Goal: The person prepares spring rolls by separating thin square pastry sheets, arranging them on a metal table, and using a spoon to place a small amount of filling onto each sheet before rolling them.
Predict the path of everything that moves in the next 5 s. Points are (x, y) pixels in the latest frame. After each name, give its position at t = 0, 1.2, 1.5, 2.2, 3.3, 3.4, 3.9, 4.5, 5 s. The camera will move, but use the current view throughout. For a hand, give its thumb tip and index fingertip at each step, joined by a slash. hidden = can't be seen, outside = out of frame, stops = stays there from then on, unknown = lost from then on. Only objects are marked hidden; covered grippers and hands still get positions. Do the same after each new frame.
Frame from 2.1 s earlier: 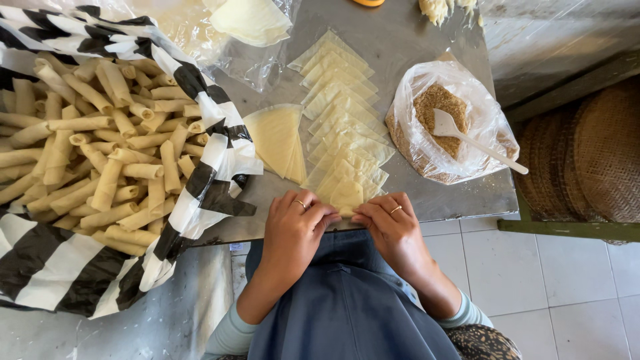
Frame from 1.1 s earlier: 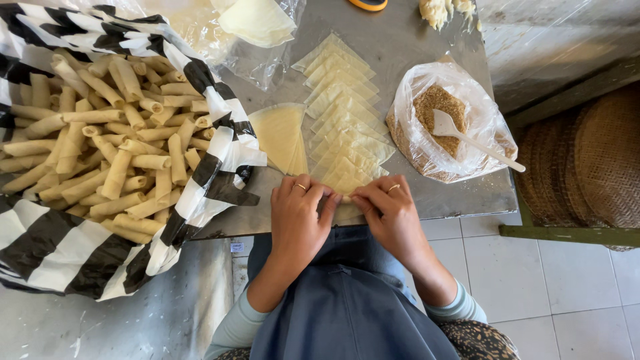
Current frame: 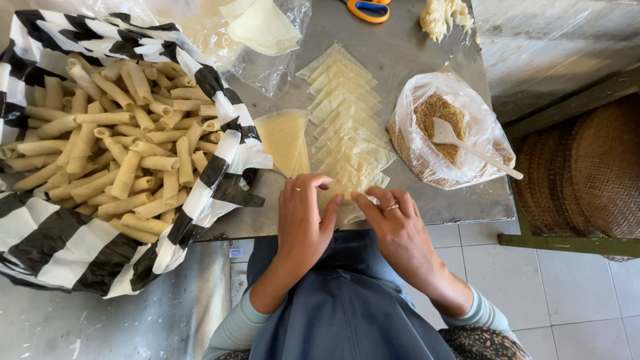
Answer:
white plastic spoon: (474, 150) (474, 150) (474, 150) (475, 148) (429, 186) (411, 193) (398, 214) (468, 144) (467, 149)
spring roll pastry: (345, 196) (418, 203) (164, 111) stops
spring roll pastry: (350, 209) (350, 209) (350, 209) (370, 194) (361, 199) (358, 201) (354, 201) (366, 199) (367, 195)
left hand: (340, 196)/(328, 178) (334, 201)/(320, 191) (333, 199)/(320, 197) (335, 199)/(324, 198) (330, 203)/(321, 187) (328, 202)/(321, 185) (327, 203)/(320, 185) (345, 227)/(337, 196) (344, 221)/(343, 212)
right hand: (385, 219)/(358, 191) (397, 208)/(434, 209) (379, 210)/(395, 202) (503, 161)/(497, 150) (482, 196)/(467, 192) (459, 200)/(445, 197) (431, 223)/(423, 223) (480, 170)/(506, 153) (408, 206)/(418, 198)

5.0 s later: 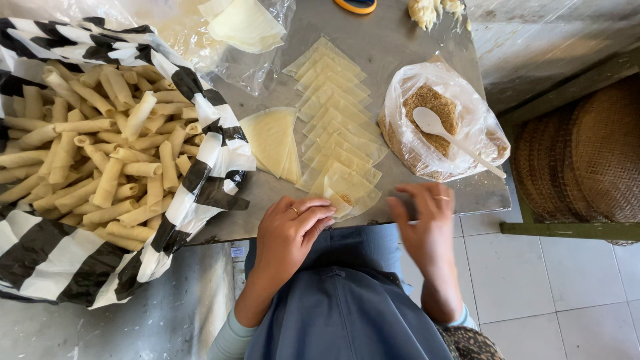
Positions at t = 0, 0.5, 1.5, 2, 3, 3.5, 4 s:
spring roll pastry: (349, 194) (340, 192) (331, 187) (336, 186) (336, 191) (340, 204) (340, 184)
left hand: (331, 219)/(329, 211) (330, 220)/(328, 211) (329, 197)/(319, 178) (331, 204)/(325, 196) (331, 203)/(326, 198) (333, 207)/(319, 199) (324, 200)/(321, 178)
right hand: (397, 203)/(406, 195) (356, 202)/(374, 185) (339, 196)/(338, 174) (346, 204)/(346, 191) (346, 205)/(347, 196) (357, 218)/(347, 204) (386, 194)/(362, 158)

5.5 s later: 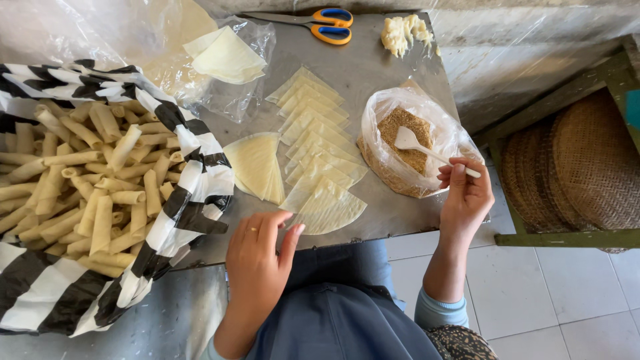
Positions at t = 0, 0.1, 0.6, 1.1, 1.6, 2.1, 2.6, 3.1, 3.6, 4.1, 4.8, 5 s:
white plastic spoon: (434, 153) (435, 153) (452, 171) (378, 208) (376, 211) (370, 217) (426, 154) (417, 159) stops
spring roll pastry: (329, 209) (329, 209) (329, 209) (328, 205) (327, 205) (324, 208) (330, 206) (328, 206) (320, 206) stops
left hand: (299, 226)/(286, 215) (303, 220)/(287, 208) (309, 217)/(292, 210) (310, 215)/(298, 213) (306, 215)/(294, 206) (303, 222)/(292, 208) (318, 239)/(308, 217) (312, 232)/(310, 226) (310, 230)/(308, 224) (312, 213)/(306, 213) (310, 216)/(306, 213) (311, 219)/(303, 217)
right hand: (460, 163)/(453, 161) (463, 164)/(456, 162) (489, 185)/(482, 182) (422, 214)/(415, 211) (412, 216)/(407, 218) (419, 226)/(412, 234) (439, 183)/(475, 156) (350, 210)/(361, 203) (332, 221)/(338, 199) (325, 214)/(330, 199) (326, 214)/(325, 209) (325, 216)/(329, 210)

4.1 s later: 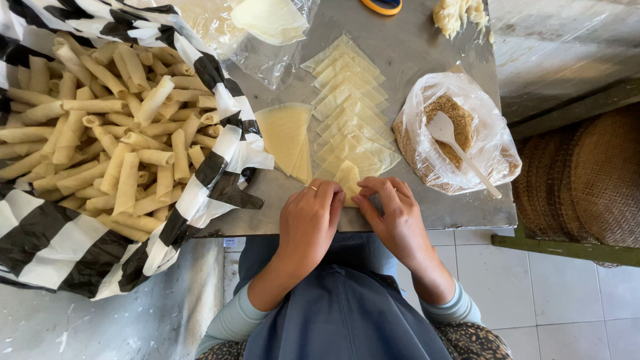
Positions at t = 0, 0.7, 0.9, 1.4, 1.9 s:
spring roll pastry: (348, 184) (347, 181) (346, 185) (346, 189) (348, 199)
left hand: (342, 194)/(336, 194) (339, 198)/(335, 194) (340, 201)/(332, 199) (339, 204)/(335, 200) (340, 207)/(333, 200)
right hand: (356, 198)/(363, 183) (357, 199)/(357, 193) (355, 200)/(360, 194) (355, 206)/(355, 198) (357, 215)/(359, 205)

